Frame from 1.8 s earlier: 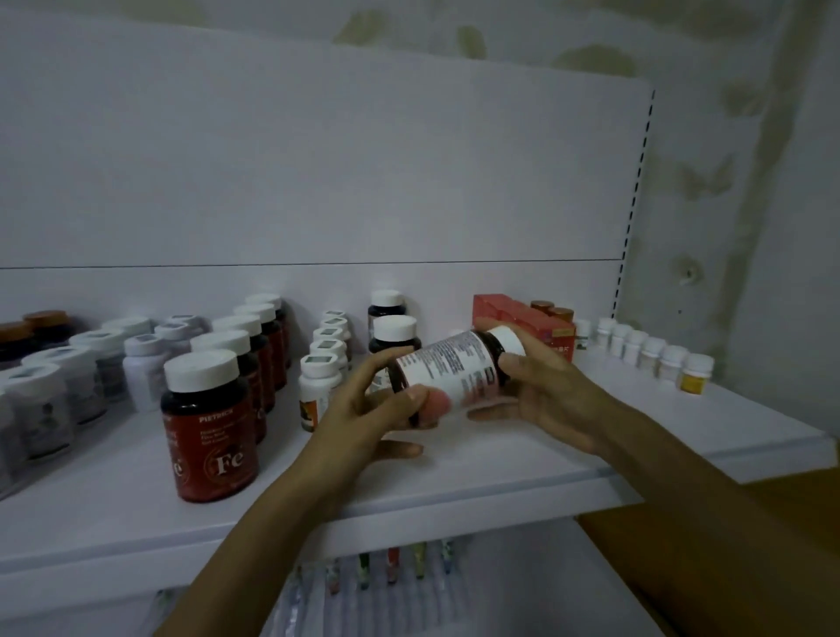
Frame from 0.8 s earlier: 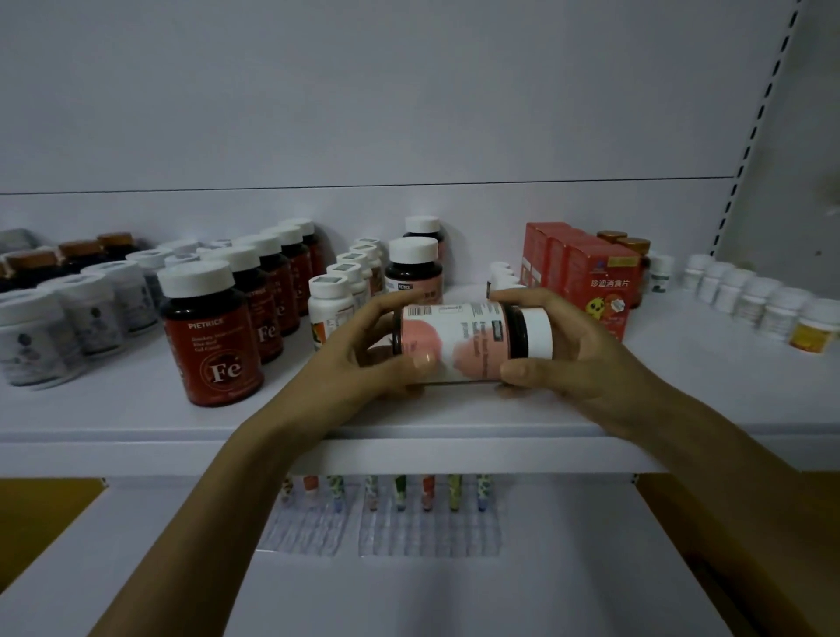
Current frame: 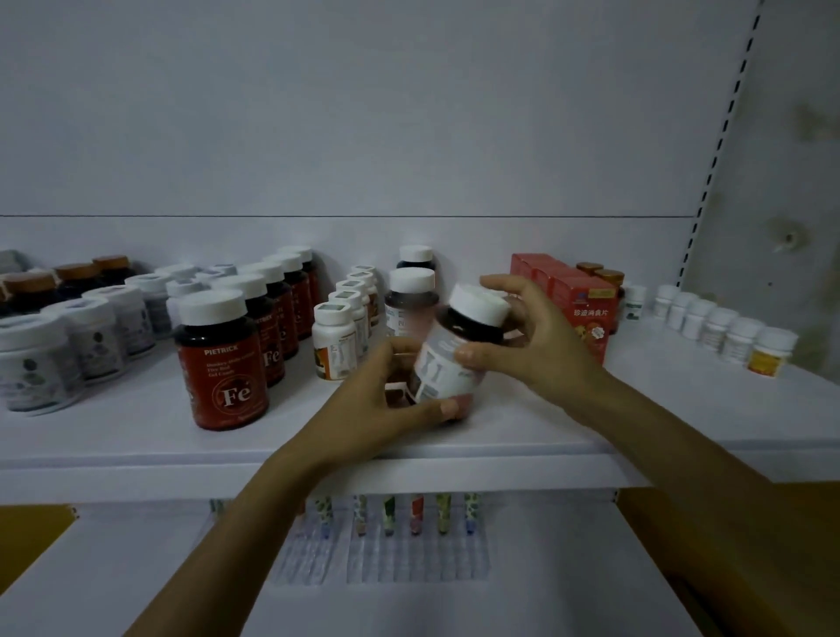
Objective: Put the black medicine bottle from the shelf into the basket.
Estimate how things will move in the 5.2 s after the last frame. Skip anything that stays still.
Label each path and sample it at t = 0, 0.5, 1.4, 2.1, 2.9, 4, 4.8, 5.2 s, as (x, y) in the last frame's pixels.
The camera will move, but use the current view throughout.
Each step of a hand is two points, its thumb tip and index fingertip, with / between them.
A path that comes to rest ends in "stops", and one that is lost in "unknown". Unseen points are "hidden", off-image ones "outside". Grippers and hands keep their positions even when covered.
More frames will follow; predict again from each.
black bottle with pink label and white cap: (457, 351) (413, 333) (419, 319) stops
black bottle with pink label and white cap: (416, 259) (416, 259) (411, 258) (492, 213) (505, 360) (513, 263) (412, 255) (409, 257)
left hand: (463, 405)/(438, 353) (443, 371)/(414, 300) (442, 352)/(414, 307) (460, 329)/(374, 251) (473, 390)/(450, 301) (456, 352)/(423, 279) (438, 329)/(390, 263) (435, 334)/(393, 261)
right hand: (454, 358)/(476, 286) (388, 339)/(395, 257) (386, 259)/(425, 262) (540, 258)/(532, 184) (518, 393)/(522, 326) (539, 265)/(552, 219) (400, 262)/(432, 267) (391, 228)/(426, 246)

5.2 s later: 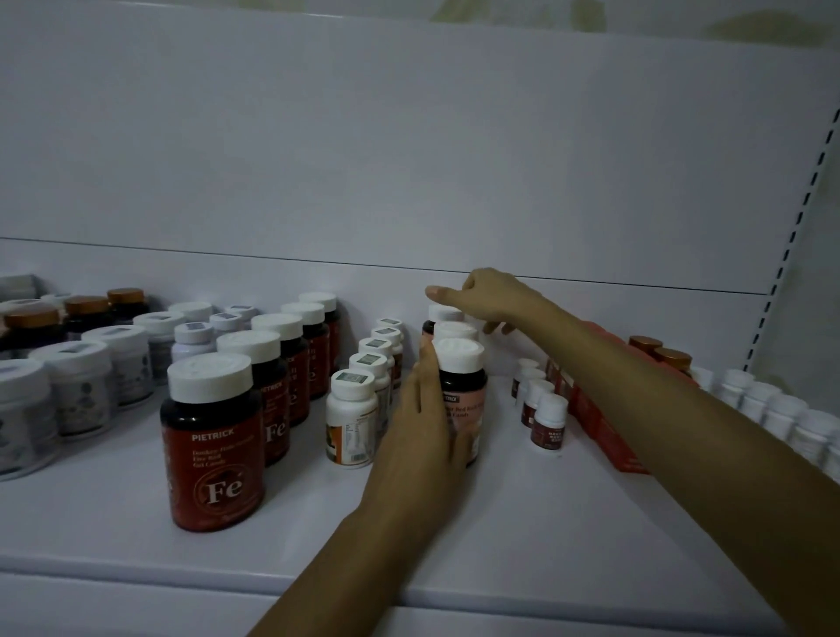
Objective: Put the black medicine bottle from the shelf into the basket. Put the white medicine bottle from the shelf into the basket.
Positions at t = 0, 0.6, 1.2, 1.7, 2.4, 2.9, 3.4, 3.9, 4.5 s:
small white bottle with orange label: (352, 418) (352, 418) (352, 418) (338, 417) (353, 522) (361, 532) (352, 543) hidden hidden
left hand: (471, 420)/(429, 333) (476, 423)/(431, 333) (498, 446)/(453, 342) (326, 598)/(337, 538) (328, 593)/(295, 491) (330, 607)/(309, 513) (322, 600)/(303, 525) unknown
right hand: (426, 286)/(461, 307) (446, 302)/(473, 303) (496, 354)/(504, 334) (309, 415)/(347, 361) (354, 538)/(369, 472) (350, 533)/(359, 460) (344, 555)/(360, 486) unknown

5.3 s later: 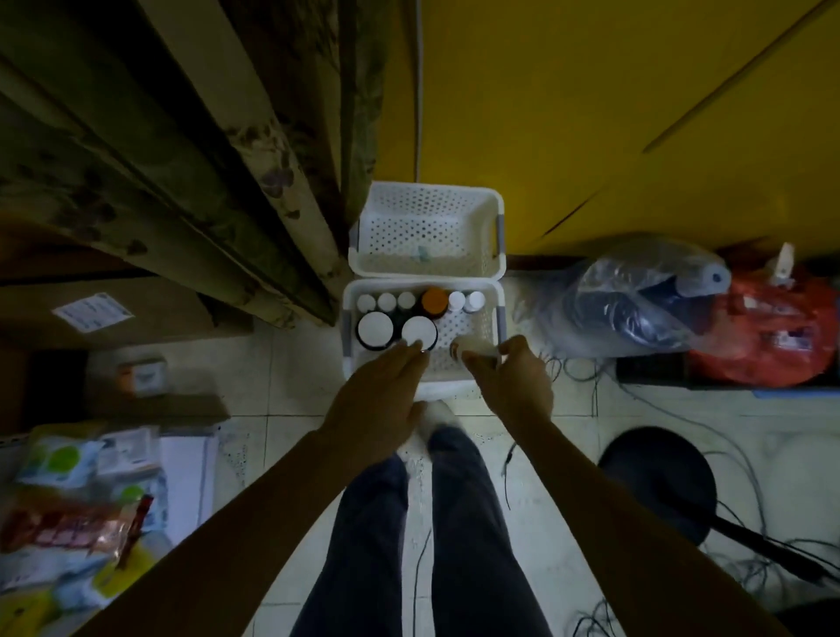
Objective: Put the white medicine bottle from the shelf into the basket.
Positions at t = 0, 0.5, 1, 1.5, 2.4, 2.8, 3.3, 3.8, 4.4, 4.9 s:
small white bottle with orange label: (472, 351) (452, 337) (456, 339) (456, 339) hidden hidden hidden hidden hidden hidden
left hand: (430, 396)/(428, 341) (418, 402)/(422, 346) (411, 396)/(420, 331) (222, 498)/(49, 447) unknown
right hand: (465, 347)/(494, 349) (443, 333)/(463, 325) (446, 355)/(462, 311) (243, 515)/(174, 413) unknown

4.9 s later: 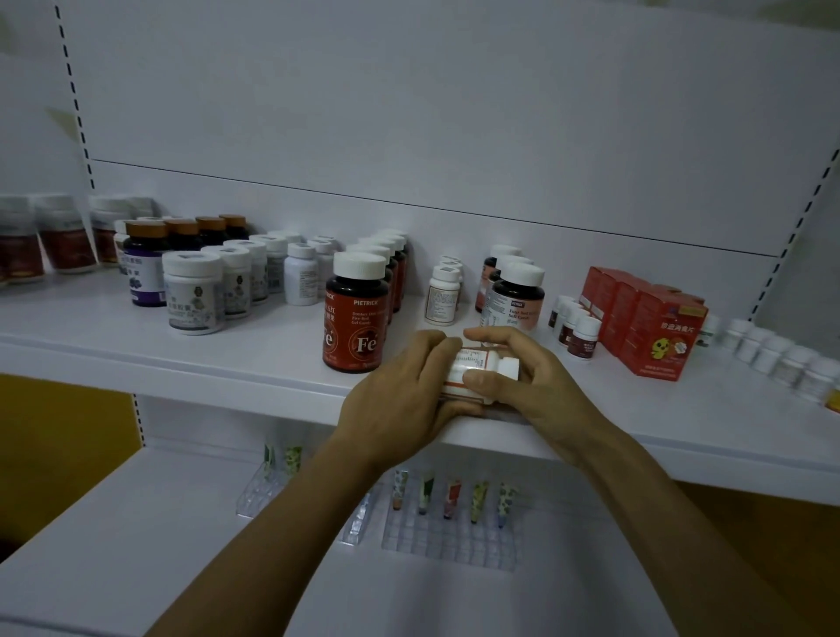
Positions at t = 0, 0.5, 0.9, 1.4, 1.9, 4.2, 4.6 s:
small white bottle with orange label: (478, 374) (501, 349) (452, 339) (436, 319) (441, 312) stops
small white bottle with orange label: (444, 294) (444, 294) (444, 294) (444, 294) (435, 269) (594, 510) (534, 515)
left hand: (480, 388)/(455, 336) (474, 388)/(473, 318) (338, 322)/(285, 254) (350, 345)/(334, 333) (350, 351)/(337, 343) (555, 540)/(517, 427) (497, 513)/(488, 462)
right hand: (472, 380)/(464, 335) (473, 358)/(492, 325) (424, 333)/(452, 302) (413, 310)/(442, 284) (436, 309)/(439, 275) (627, 532)/(566, 480) (548, 554)/(538, 463)

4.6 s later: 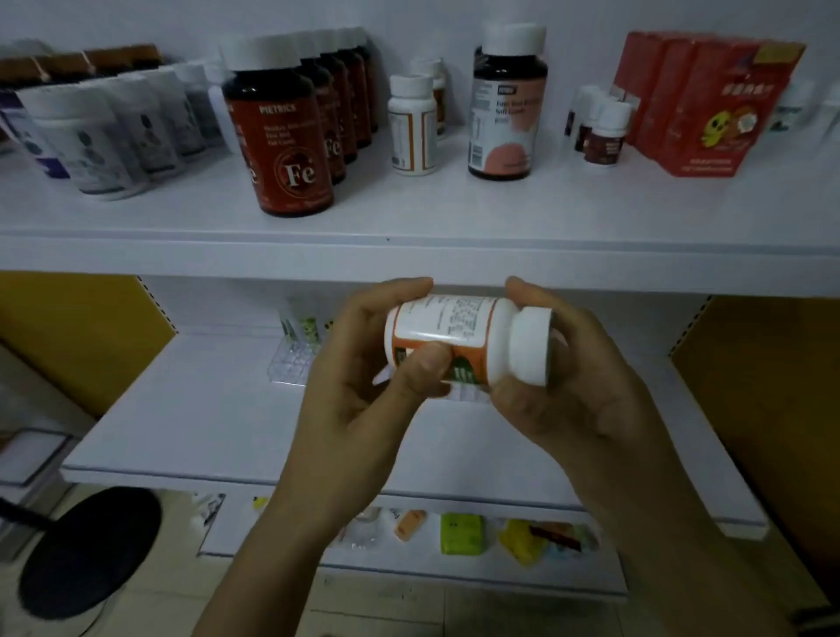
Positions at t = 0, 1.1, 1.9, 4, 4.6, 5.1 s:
small white bottle with orange label: (466, 340) (398, 54) (406, 83) stops
small white bottle with orange label: (429, 74) (429, 74) (419, 98) hidden outside outside
left hand: (449, 347)/(444, 291) outside/(298, 4) outside/(297, 11) unknown
right hand: (504, 388)/(505, 282) (373, 25)/(415, 11) (398, 74)/(422, 42) unknown

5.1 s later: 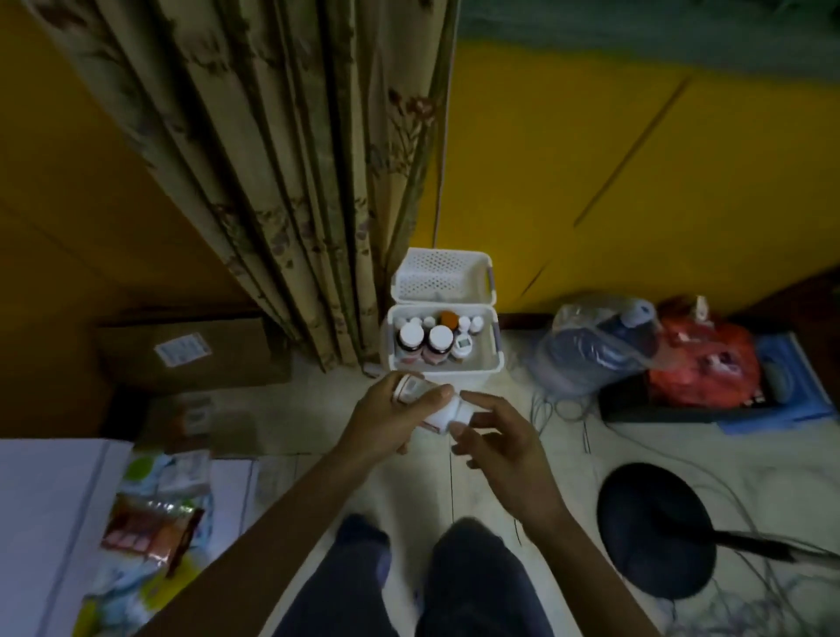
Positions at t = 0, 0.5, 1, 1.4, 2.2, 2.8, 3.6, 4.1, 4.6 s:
small white bottle with orange label: (434, 405) (499, 339) (480, 342) hidden hidden hidden hidden hidden hidden
left hand: (449, 390)/(436, 387) (491, 386)/(469, 356) (481, 358)/(464, 333) (441, 379)/(429, 335) unknown
right hand: (451, 428)/(456, 398) (497, 342)/(499, 328) (482, 343)/(480, 334) (470, 340)/(457, 306) unknown

